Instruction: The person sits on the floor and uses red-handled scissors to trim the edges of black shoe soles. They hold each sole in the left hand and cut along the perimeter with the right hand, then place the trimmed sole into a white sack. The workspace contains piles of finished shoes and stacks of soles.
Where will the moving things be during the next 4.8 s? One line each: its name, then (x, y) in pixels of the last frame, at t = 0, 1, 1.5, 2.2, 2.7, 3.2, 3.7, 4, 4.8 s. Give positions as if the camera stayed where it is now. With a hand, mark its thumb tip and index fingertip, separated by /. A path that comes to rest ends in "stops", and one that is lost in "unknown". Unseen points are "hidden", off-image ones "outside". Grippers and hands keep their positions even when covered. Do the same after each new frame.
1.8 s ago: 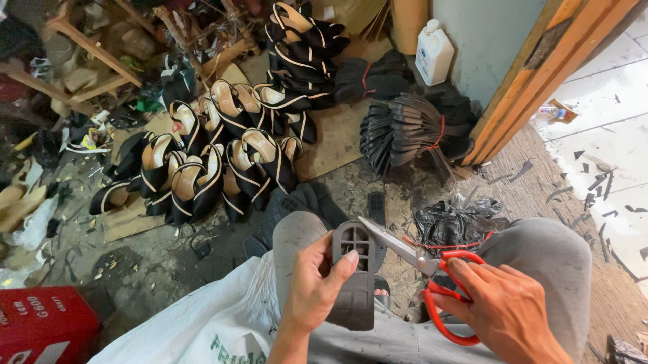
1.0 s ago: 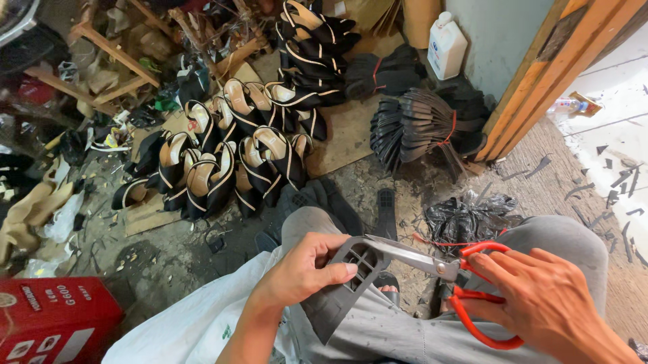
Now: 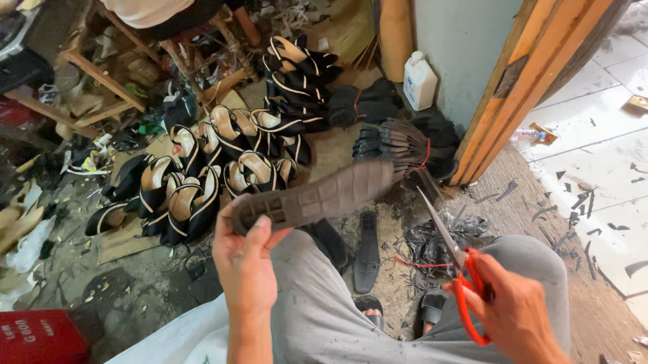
red-handled scissors: (459, 263) (398, 282) (404, 284) (407, 297) (399, 281) (403, 285) (401, 275) (401, 281) (393, 278)
black rubber shoe sole: (316, 199) (294, 238) (302, 235) (303, 234) (322, 243) (326, 249) (333, 251) (316, 249) (326, 259)
left hand: (266, 223)/(254, 201) (344, 261)/(308, 235) (344, 266)/(312, 228) (317, 256)/(299, 233) (344, 270)/(307, 231) (323, 257)/(306, 238) (346, 268)/(318, 243) (333, 263)/(301, 243) (336, 264)/(310, 244)
right hand: (452, 284)/(470, 261) (402, 314)/(418, 274) (408, 314)/(427, 276) (415, 329)/(423, 287) (404, 315)/(418, 273) (405, 317)/(419, 284) (403, 308)/(420, 273) (405, 312)/(423, 276) (394, 310)/(414, 275)

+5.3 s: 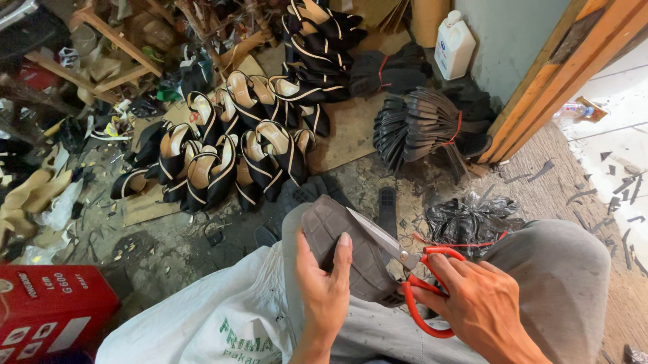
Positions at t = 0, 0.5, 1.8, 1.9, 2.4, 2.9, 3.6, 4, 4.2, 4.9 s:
red-handled scissors: (410, 260) (410, 258) (426, 253) (427, 253) (433, 260) (469, 233) (425, 257) (415, 245) (420, 254) (420, 253)
black rubber shoe sole: (352, 253) (356, 258) (353, 276) (350, 277) (343, 283) (339, 255) (308, 230) (323, 233) (328, 222) (334, 227)
left hand: (345, 238)/(330, 216) (354, 243)/(341, 224) (359, 272)/(360, 230) (358, 274)/(361, 232) (351, 285)/(361, 238) (339, 230)/(336, 209) (358, 234)/(304, 206) (360, 240)/(309, 204) (352, 235)/(313, 193) (359, 246)/(327, 198)
right hand: (411, 291)/(429, 257) (409, 293)/(429, 257) (430, 288)/(451, 248) (435, 289)/(451, 247) (448, 290)/(462, 252) (476, 267)/(493, 233) (415, 288)/(443, 247) (414, 279)/(437, 241) (420, 290)/(442, 250) (419, 287)/(442, 252)

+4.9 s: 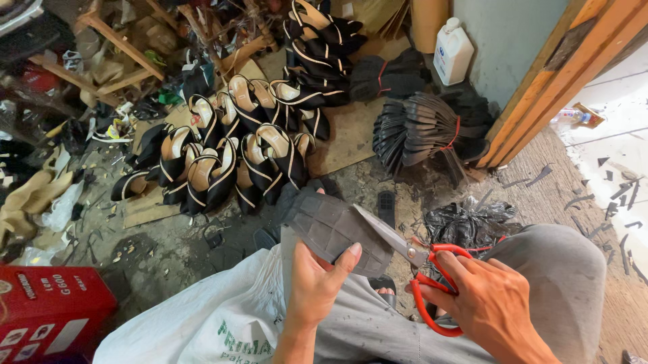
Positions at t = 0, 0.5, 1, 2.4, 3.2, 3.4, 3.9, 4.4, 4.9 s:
red-handled scissors: (418, 257) (416, 254) (423, 260) (418, 264) (418, 261) (451, 252) (424, 262) (416, 255) (431, 252)
black rubber shoe sole: (332, 231) (334, 232) (335, 236) (311, 231) (314, 233) (314, 230) (321, 217) (343, 230) (343, 222)
left hand: (357, 249)/(326, 201) (360, 255)/(328, 202) (349, 250)/(331, 209) (330, 237)/(303, 215) (329, 238)/(310, 223) (306, 234)/(300, 218) (338, 237)/(333, 223) (360, 253)/(354, 231) (359, 247)/(355, 226)
right hand: (417, 291)/(440, 256) (416, 287)/(440, 249) (423, 294)/(443, 263) (414, 294)/(440, 256) (416, 293)/(439, 262) (437, 270)/(467, 261) (426, 293)/(447, 259) (415, 287)/(435, 254) (422, 280)/(445, 250)

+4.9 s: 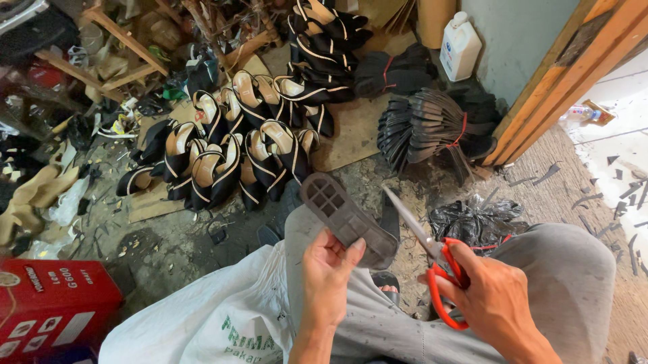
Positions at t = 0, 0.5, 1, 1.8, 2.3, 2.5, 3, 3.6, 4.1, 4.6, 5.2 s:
red-handled scissors: (435, 251) (426, 261) (423, 251) (430, 260) (417, 254) (420, 262) (432, 259) (485, 234) (529, 218) (493, 228) (481, 224)
black rubber shoe sole: (347, 219) (367, 234) (374, 249) (305, 220) (317, 223) (319, 218) (321, 216) (293, 204) (293, 210) hidden hidden
black rubber shoe sole: (390, 217) (390, 217) (390, 217) (390, 217) (390, 217) (390, 217) (390, 217) (390, 217) (390, 217) (389, 206) (418, 211)
left hand: (363, 244)/(358, 223) (353, 227)/(347, 212) (364, 237)/(361, 224) (344, 226)/(307, 200) (350, 233)/(315, 200) (348, 232)/(317, 194) (347, 237)/(322, 192) (293, 198)/(296, 178) (290, 210)/(266, 194) (403, 196)/(374, 187) (396, 181)/(395, 164)
right hand: (426, 278)/(450, 248) (421, 288)/(443, 262) (422, 281)/(444, 251) (422, 290)/(448, 256) (413, 290)/(439, 252) (421, 296)/(444, 263) (432, 291)/(455, 255) (480, 261)/(498, 237) (518, 239)/(526, 225) (481, 234)/(476, 226) (464, 235)/(481, 234)

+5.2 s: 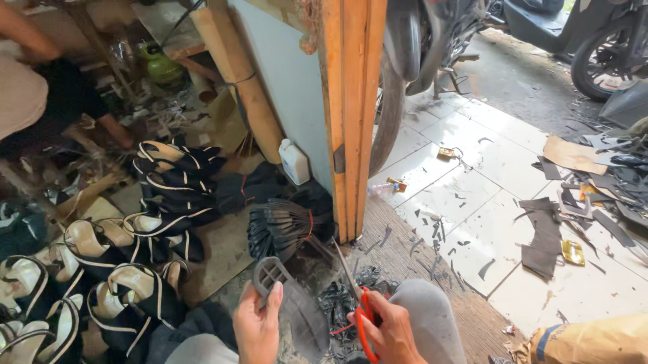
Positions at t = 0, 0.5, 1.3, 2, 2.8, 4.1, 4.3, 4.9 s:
red-handled scissors: (358, 294) (357, 349) (352, 341) (354, 350) (350, 348) outside outside (332, 358)
black rubber shoe sole: (294, 308) (278, 357) outside outside outside outside outside outside
left hand: (275, 285)/(270, 269) (257, 337)/(261, 331) (255, 360)/(261, 352) outside outside (249, 363)/outside outside outside
right hand: (350, 311)/(362, 303) outside/(368, 329) outside/(367, 327) outside/(374, 334) outside/(370, 327) outside/(334, 350) outside/(332, 353) outside/(348, 357)

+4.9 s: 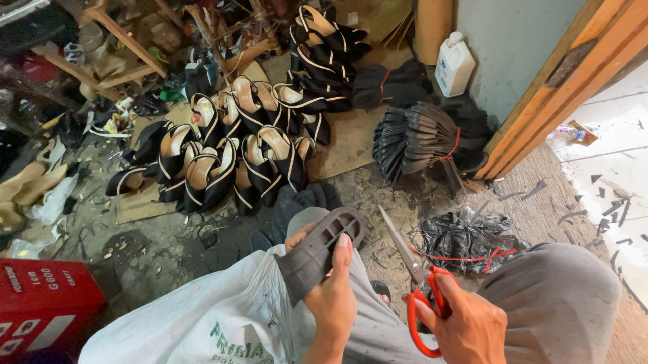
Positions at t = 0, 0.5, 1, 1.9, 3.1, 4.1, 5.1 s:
red-handled scissors: (419, 275) (420, 278) (394, 280) (428, 279) (417, 278) (424, 281) (421, 266)
black rubber shoe sole: (317, 253) (305, 236) (317, 272) (308, 220) (317, 218) (346, 234) (369, 253)
left hand: (344, 242)/(319, 232) (326, 237)/(320, 231) (336, 250)/(322, 258) (328, 231)/(308, 212) (337, 239)/(320, 212) (342, 230)/(340, 225) (368, 254)/(360, 234)
right hand: (406, 300)/(435, 282) (410, 303)/(436, 281) (387, 311)/(413, 278) (420, 306)/(444, 275) (412, 305)/(435, 276) (418, 306)/(441, 275) (418, 296)/(445, 266)

